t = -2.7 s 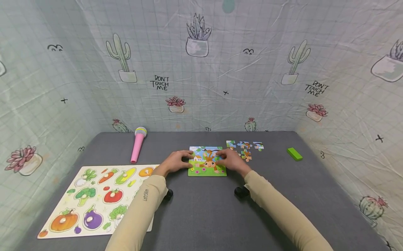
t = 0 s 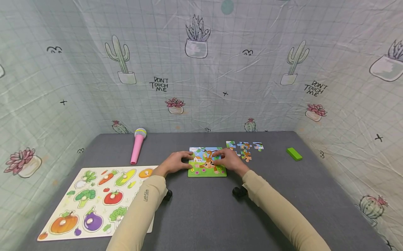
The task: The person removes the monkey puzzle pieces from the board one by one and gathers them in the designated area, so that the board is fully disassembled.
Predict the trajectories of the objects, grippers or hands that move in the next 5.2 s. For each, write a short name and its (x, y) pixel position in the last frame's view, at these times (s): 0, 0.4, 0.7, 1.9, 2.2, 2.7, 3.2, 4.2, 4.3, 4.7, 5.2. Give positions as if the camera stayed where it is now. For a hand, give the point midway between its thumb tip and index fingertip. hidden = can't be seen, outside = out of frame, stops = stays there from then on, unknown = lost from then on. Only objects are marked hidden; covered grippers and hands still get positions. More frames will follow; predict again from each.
blue, green and orange jigsaw side piece: (217, 159) (217, 158) (220, 157) (259, 155) stops
right hand: (212, 160) (212, 158) (216, 158) (257, 154) (259, 155) (260, 155) (261, 156) (247, 151) (237, 151) (204, 161) (196, 166)

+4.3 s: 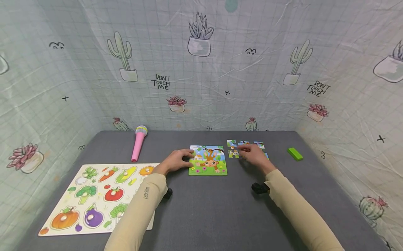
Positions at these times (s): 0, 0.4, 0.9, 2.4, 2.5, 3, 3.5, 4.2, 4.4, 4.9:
green jigsaw corner piece with flowers: (195, 170) (195, 170) (195, 170) (195, 168) (194, 168) (194, 167) (195, 167) (196, 164) (199, 163) (218, 164)
right hand: (238, 150) (205, 159) (197, 164) (194, 168) (194, 168) (194, 168) (195, 166) (199, 161) (203, 160) (217, 162)

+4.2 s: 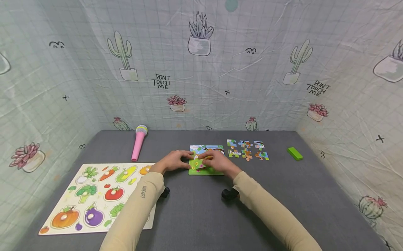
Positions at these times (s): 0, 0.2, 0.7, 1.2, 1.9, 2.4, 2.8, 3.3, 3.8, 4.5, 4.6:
green jigsaw corner piece with flowers: (196, 164) (199, 162) (218, 164) (235, 165) stops
right hand: (199, 161) (203, 160) (217, 162) (234, 163) (235, 164) (235, 165) (235, 165) (231, 158) (211, 161) (206, 168) (206, 168)

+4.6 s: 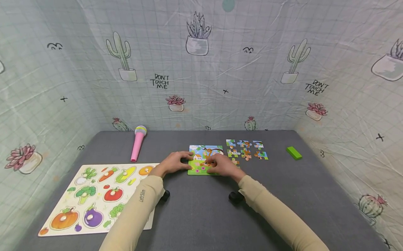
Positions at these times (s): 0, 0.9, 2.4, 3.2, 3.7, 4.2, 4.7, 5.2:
green jigsaw edge piece with monkey chin: (205, 169) (205, 169) (208, 163) (215, 160) (215, 162) (235, 163) (249, 164) (248, 165)
right hand: (205, 168) (205, 168) (209, 160) (215, 159) (216, 161) (236, 161) (249, 162) (249, 164)

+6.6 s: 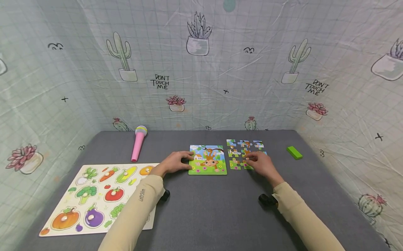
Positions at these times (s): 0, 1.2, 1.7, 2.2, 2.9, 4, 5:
green jigsaw corner piece with monkey ear: (220, 169) (218, 168) (218, 168) (218, 168) (219, 167) (229, 164) (264, 166)
right hand: (244, 160) (215, 168) (215, 168) (215, 169) (215, 168) (228, 161) (264, 163)

